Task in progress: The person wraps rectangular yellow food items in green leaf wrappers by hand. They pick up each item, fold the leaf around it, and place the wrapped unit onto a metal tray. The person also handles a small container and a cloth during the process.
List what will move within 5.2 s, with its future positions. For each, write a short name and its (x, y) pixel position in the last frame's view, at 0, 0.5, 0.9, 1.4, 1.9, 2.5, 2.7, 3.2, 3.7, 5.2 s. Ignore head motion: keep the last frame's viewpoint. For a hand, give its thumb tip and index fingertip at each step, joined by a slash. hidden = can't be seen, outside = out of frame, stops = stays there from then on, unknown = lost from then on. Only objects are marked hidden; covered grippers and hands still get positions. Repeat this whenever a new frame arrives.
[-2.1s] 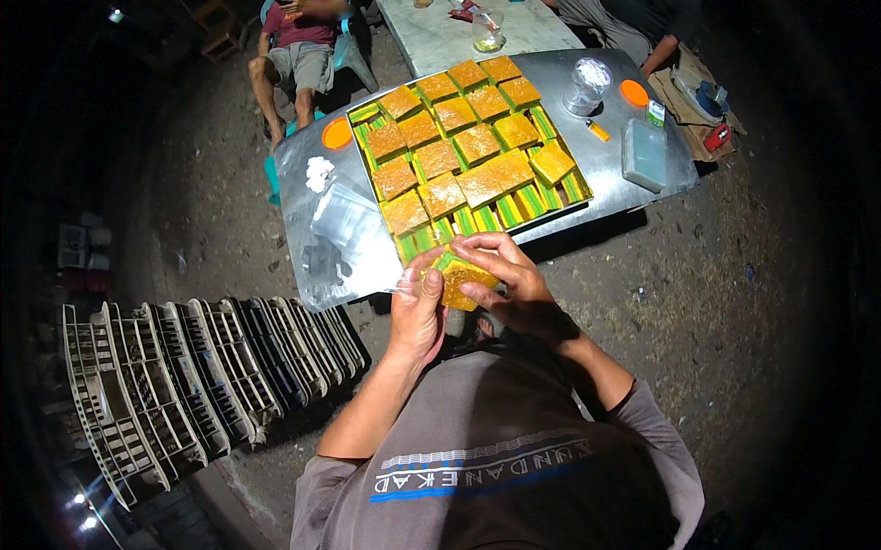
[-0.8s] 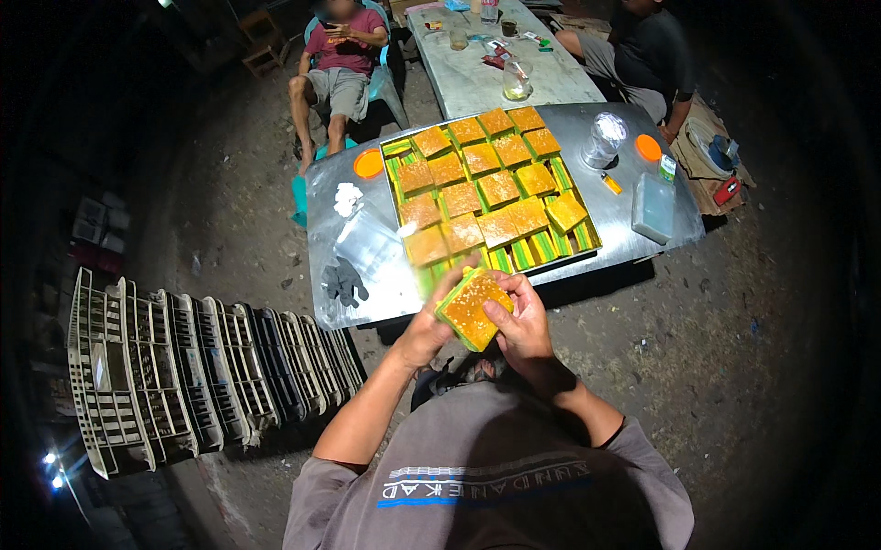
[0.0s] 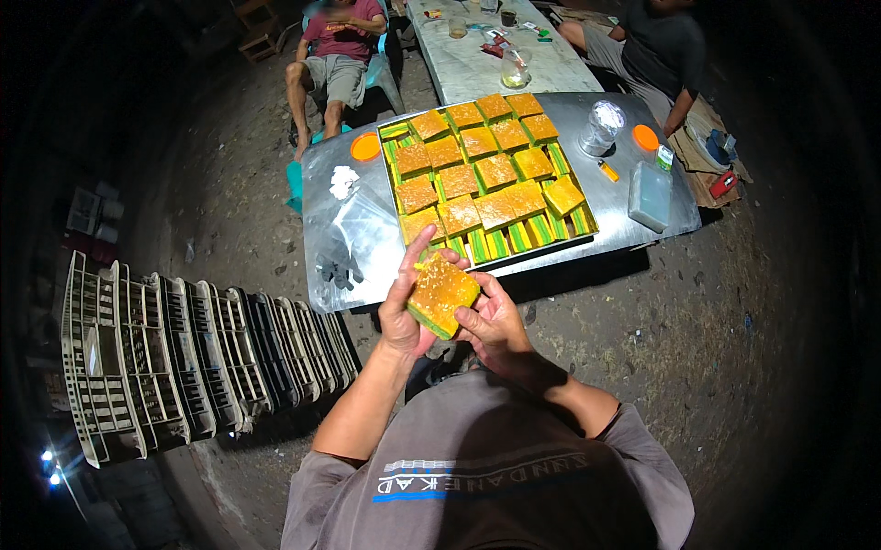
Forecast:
yellow-green layered cake slice: (442, 296) (451, 307) (449, 312) (451, 297) (434, 273) (392, 306) (389, 292) (362, 290) (343, 308) (373, 293)
clear plastic wrapper: (438, 290) (449, 305) (452, 308) (459, 295) (441, 274) (361, 306) (349, 292) (316, 280) (303, 290) (327, 286)
left hand: (397, 276)/(437, 230) (438, 318)/(468, 244) (435, 341)/(491, 232) (427, 307)/(492, 237) (422, 267)/(458, 231) (351, 306)/(358, 312) (341, 295)/(348, 305) (289, 280)/(297, 275) (286, 286)/(306, 282) (312, 276)/(323, 269)
right hand: (460, 308)/(462, 276) (451, 343)/(486, 289) (451, 331)/(500, 271) (457, 322)/(491, 251) (440, 317)/(466, 234) (377, 303)/(384, 304) (360, 287)/(371, 288) (314, 252)/(316, 264) (371, 175)/(359, 169) (331, 274)/(338, 271)

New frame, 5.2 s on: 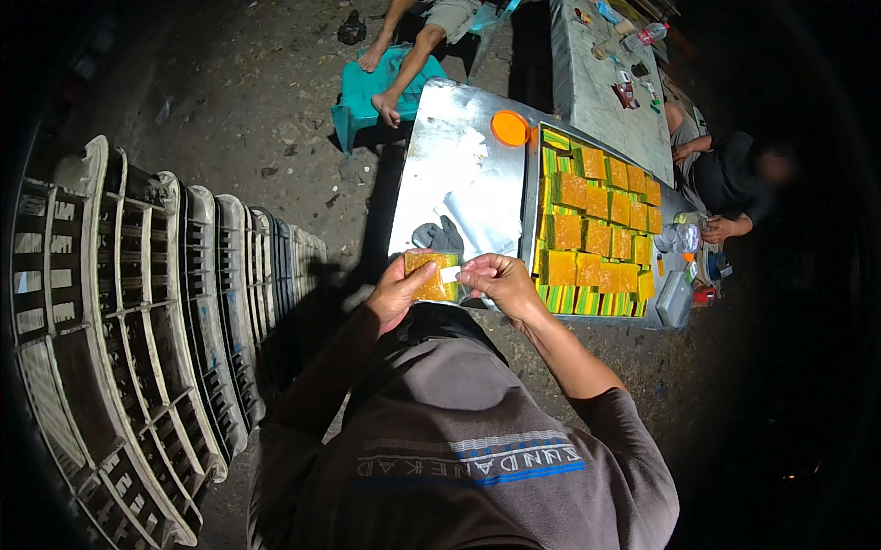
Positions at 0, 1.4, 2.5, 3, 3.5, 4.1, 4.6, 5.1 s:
yellow-green layered cake slice: (431, 275) (619, 130) (694, 245) stops
clear plastic wrapper: (431, 275) (619, 130) (728, 299) hidden hidden hidden hidden hidden
left hand: (430, 263)/(434, 255) (442, 230)/(439, 229) (532, 417)/(563, 380) (535, 429)/(546, 412) (323, 462)/(316, 467) (383, 489)/(383, 483) (386, 528)/(383, 520) (377, 546)/(386, 545)
right hand: (463, 276)/(463, 271) (642, 120)/(638, 128) (536, 344)/(517, 321) (523, 400)/(540, 385) (478, 437)/(484, 424) (417, 434)/(415, 416) (370, 471)/(366, 455) (309, 506)/(302, 497)

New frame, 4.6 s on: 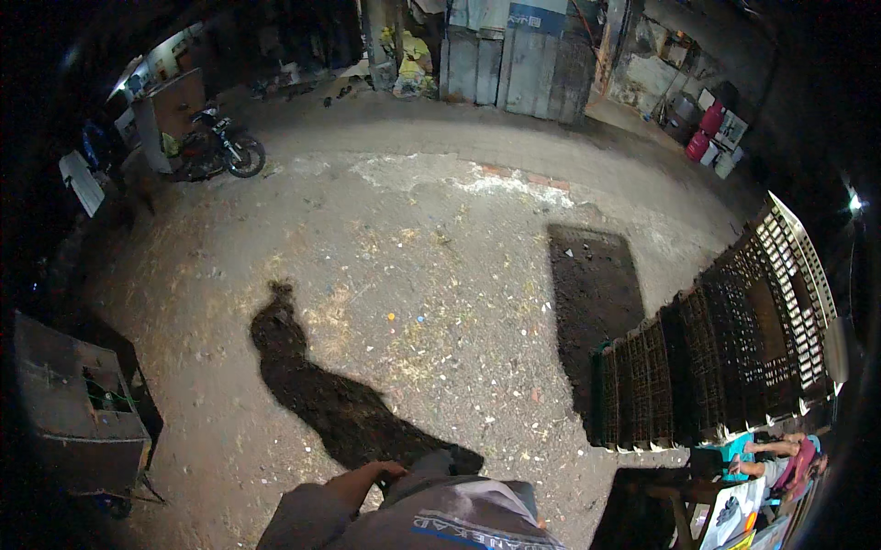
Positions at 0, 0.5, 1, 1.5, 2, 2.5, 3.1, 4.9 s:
left hand: (405, 484)/(410, 479) (371, 461)/(369, 472) (331, 444)/(341, 449) (288, 395)/(282, 391) (317, 340)/(345, 344) (460, 493)/(481, 502) outside (693, 497)/(691, 483)
right hand: (519, 489)/(526, 484) (476, 406)/(478, 397) (426, 336)/(422, 329) (336, 367)/(344, 361) (327, 327)/(354, 336) (474, 482)/(490, 477) outside outside/(690, 548)

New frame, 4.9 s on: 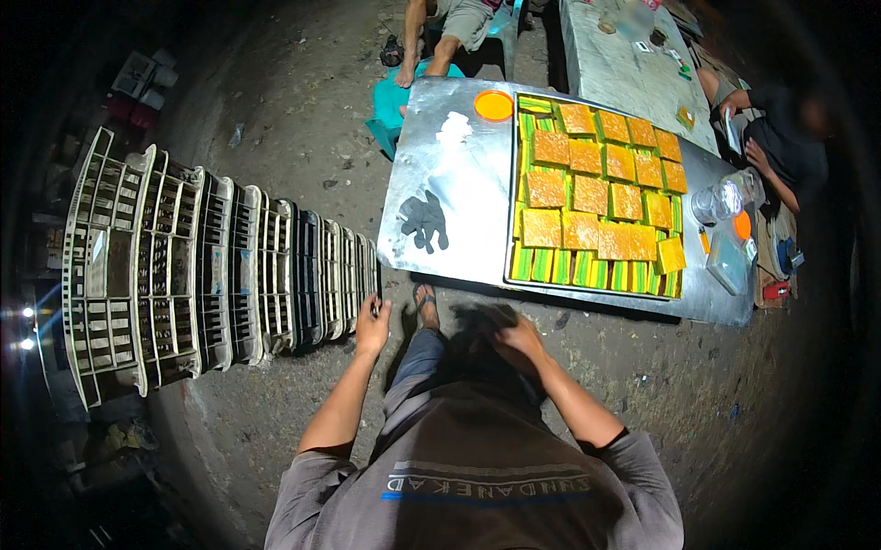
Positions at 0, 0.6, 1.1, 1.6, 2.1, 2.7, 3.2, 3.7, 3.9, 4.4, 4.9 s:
dark gray glove-like cloth: (424, 220) (406, 218) (426, 186) (437, 184) (446, 229) (444, 237) (442, 233) (439, 224) (437, 248) (433, 217) (433, 217)
left hand: (390, 304)/(375, 296) (393, 213)/(404, 210) (426, 186)/(422, 177) (423, 179)/(428, 182) (424, 232)/(432, 224) (406, 245)/(414, 237) (403, 239)/(410, 232) (421, 233)/(419, 225) (415, 237)/(411, 231) (369, 257)/(369, 245) (374, 329)/(373, 331)
right hand: (487, 320)/(480, 302) (408, 218)/(411, 207) (428, 160)/(433, 148) (439, 192)/(413, 199) (443, 230)/(453, 238) (460, 235)/(463, 247) (468, 227)/(481, 218) (440, 228)/(439, 231) (449, 247)/(450, 255) (507, 322)/(510, 315) (518, 392)/(518, 389)

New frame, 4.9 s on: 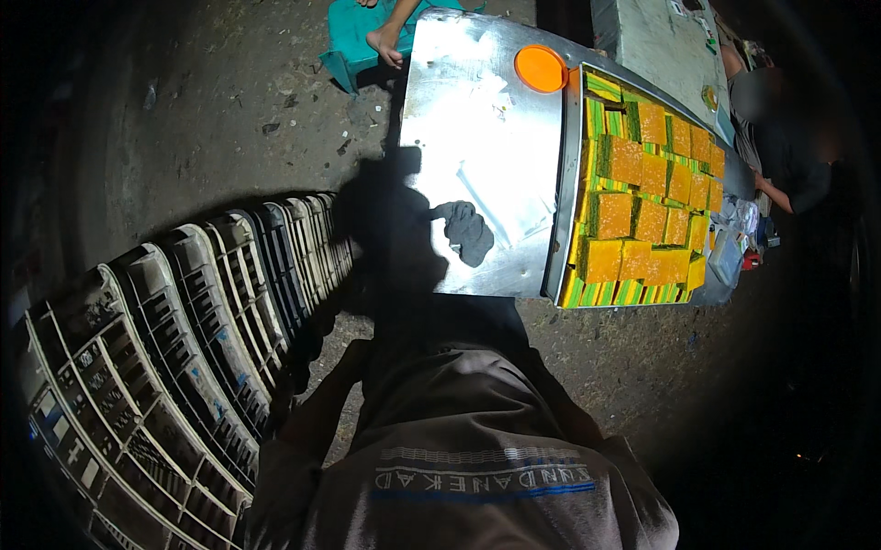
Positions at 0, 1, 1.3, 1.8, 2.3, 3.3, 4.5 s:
clear plastic wrapper: hidden hidden hidden (467, 235) (521, 244) (482, 245) (559, 242)
left hand: (378, 330)/(376, 331) (362, 350)/(364, 353) (349, 307)/(341, 288) (453, 233)/(457, 213) (523, 232)/(531, 227) (486, 220)/(492, 252) (558, 191)/(563, 217)
right hand: (524, 358)/(521, 354) (528, 354)/(527, 350) (524, 239)/(537, 213) (491, 250)/(497, 218) (550, 246)/(543, 248) (584, 274)/(609, 238) (633, 283)/(635, 252)

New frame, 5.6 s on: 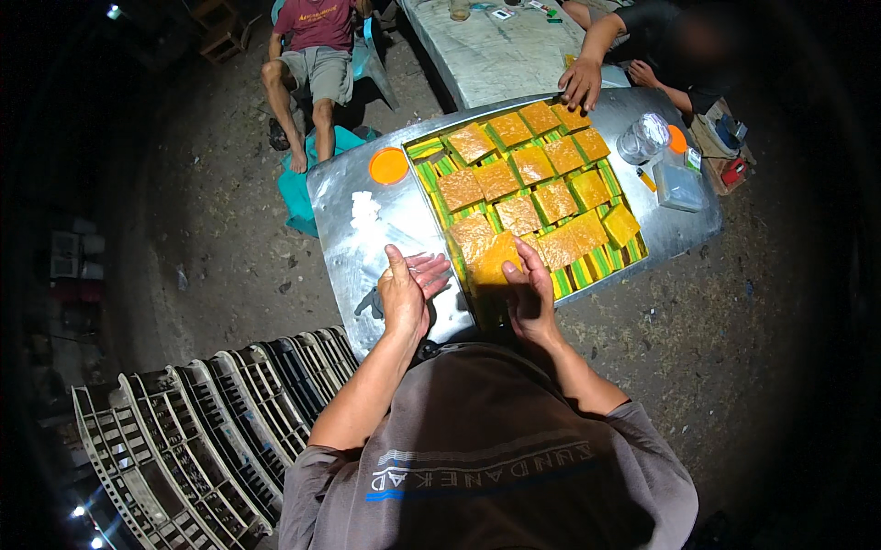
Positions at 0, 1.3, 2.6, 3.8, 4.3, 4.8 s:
yellow-green layered cake slice: (497, 264) (462, 273) (403, 276) (347, 290) stops
clear plastic wrapper: (424, 276) (447, 265) (396, 273) (347, 293) (345, 293) (352, 309)
left hand: (387, 247)/(428, 258) (449, 271)/(442, 254) (355, 284)/(377, 221) (351, 335)/(363, 286) (311, 293)/(350, 263) (330, 303)/(347, 283)
right hand: (506, 266)/(509, 238) (477, 282)/(465, 241) (426, 282)/(416, 258) (381, 290)/(381, 278) (357, 307)/(369, 259) (369, 321)/(366, 302)

